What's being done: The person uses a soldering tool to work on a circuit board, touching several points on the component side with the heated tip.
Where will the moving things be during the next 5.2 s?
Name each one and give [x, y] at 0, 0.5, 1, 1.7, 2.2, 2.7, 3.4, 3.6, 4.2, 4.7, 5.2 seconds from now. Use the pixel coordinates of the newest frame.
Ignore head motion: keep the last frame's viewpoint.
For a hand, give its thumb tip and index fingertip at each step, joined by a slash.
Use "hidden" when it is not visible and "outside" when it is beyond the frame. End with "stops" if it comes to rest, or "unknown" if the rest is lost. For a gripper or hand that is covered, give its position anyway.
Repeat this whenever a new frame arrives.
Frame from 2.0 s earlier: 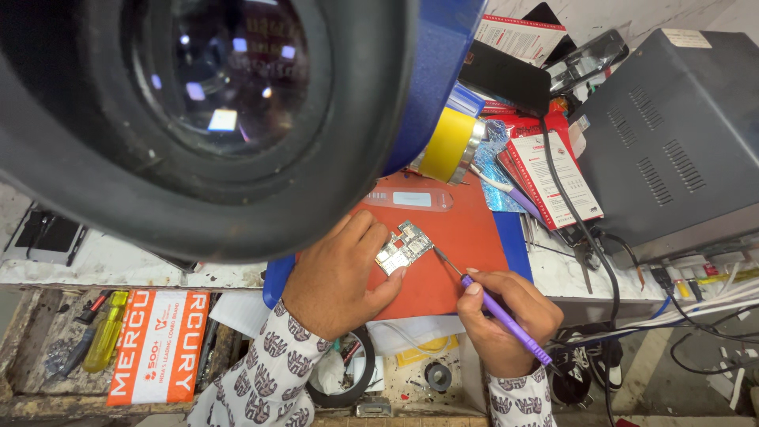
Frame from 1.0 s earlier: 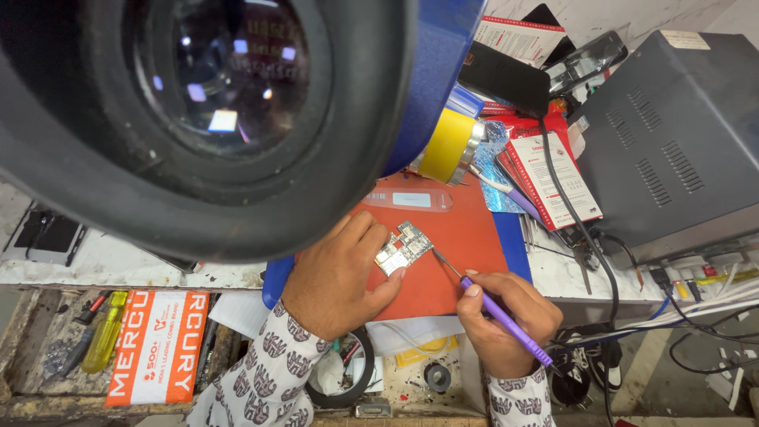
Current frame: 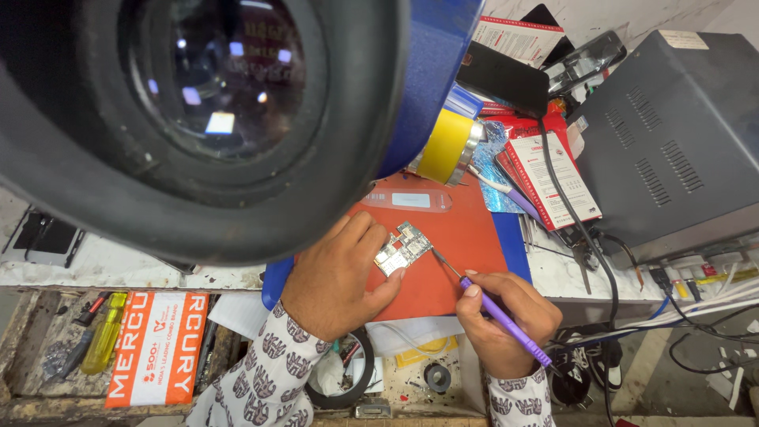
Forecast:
purple-handled precision tool: [493, 308] [492, 308] [493, 307] [592, 322] [589, 305] [585, 301] [561, 320] [507, 310] [496, 303] [484, 299] [482, 299]
left hand: [397, 277]/[382, 249] [397, 274]/[382, 247] [396, 276]/[384, 248] [508, 157]/[527, 126] [504, 57]/[499, 48] [515, 47]/[508, 32] [446, 272]/[434, 210] [403, 298]/[386, 245] [395, 307]/[389, 268] stops
right hand: [473, 282]/[475, 272] [471, 281]/[474, 273] [475, 280]/[477, 272] [595, 295]/[597, 274] [592, 281]/[591, 263] [588, 278]/[585, 260] [554, 287]/[554, 269] [492, 287]/[510, 268] [470, 283]/[474, 272] [459, 280]/[463, 268] [458, 279]/[462, 270]

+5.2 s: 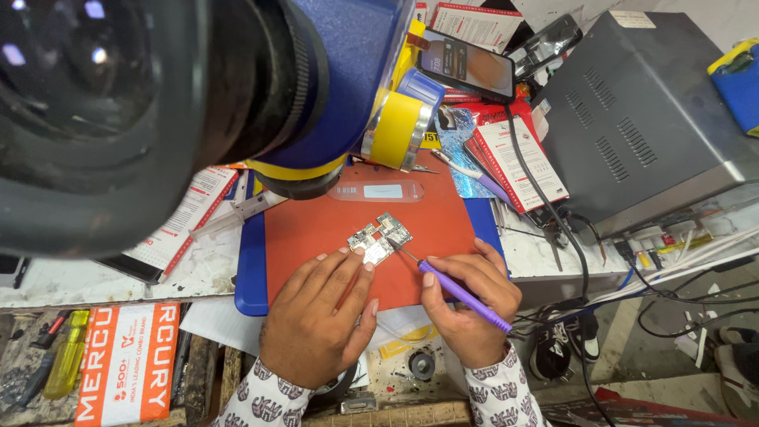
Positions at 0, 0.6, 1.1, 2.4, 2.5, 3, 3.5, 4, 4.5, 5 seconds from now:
purple-handled precision tool: [453, 288] [457, 285] [457, 285] [454, 289] [455, 289] [465, 293] stops
right hand: [430, 271]/[433, 261] [436, 270]/[438, 259] [434, 270]/[436, 259] [431, 275]/[433, 264] [432, 274]/[434, 263] [444, 274]/[445, 264] [449, 275]/[454, 263] stops

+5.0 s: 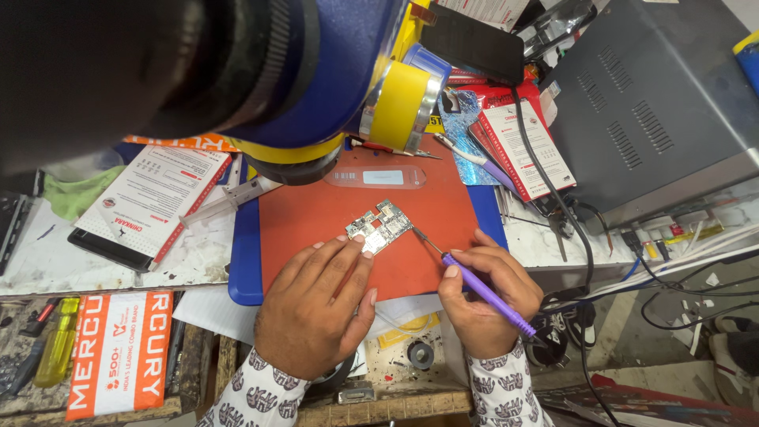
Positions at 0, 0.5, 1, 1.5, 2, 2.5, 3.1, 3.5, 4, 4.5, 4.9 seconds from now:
purple-handled precision tool: [472, 281] [473, 281] [474, 281] [476, 282] [467, 284] [463, 284] [460, 283] stops
right hand: [452, 263]/[457, 252] [452, 264]/[456, 254] [454, 264]/[460, 252] [455, 264]/[460, 253] [445, 265]/[448, 258] [440, 267]/[443, 259] [439, 267]/[441, 260] [439, 268]/[441, 260] [435, 266]/[436, 257] stops

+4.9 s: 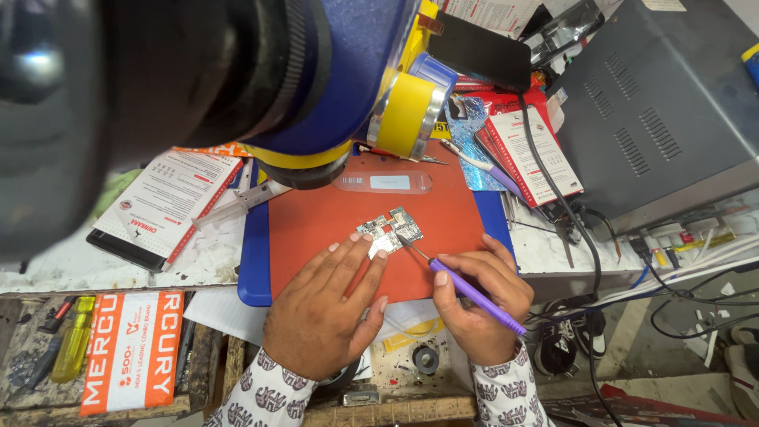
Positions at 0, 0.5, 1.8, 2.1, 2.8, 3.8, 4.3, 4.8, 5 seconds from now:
purple-handled precision tool: [463, 285] [462, 282] [479, 291] [477, 290] [475, 293] [487, 294] stops
right hand: [442, 269]/[444, 258] [441, 267]/[444, 258] [458, 272]/[461, 265] [456, 272]/[459, 265] [455, 275]/[456, 268] [467, 274]/[468, 268] stops

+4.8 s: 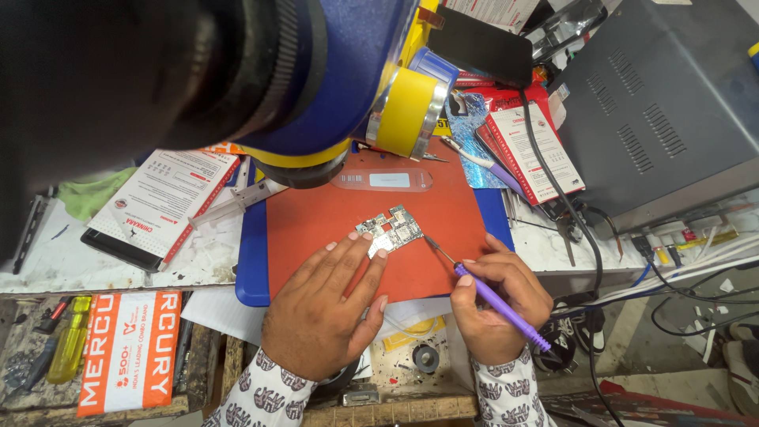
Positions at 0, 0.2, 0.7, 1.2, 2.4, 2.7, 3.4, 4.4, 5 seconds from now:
small phone circuit board: [389, 230] [389, 230] [389, 231] [389, 231] [388, 232] [387, 231] [386, 233] [361, 240] [388, 239]
left hand: [382, 299]/[380, 248] [382, 300]/[380, 249] [382, 300]/[380, 249] [382, 300]/[380, 249] [383, 301]/[381, 250] [382, 300]/[380, 249] [382, 301]/[377, 251] [357, 268]/[357, 254] [383, 309]/[380, 259]

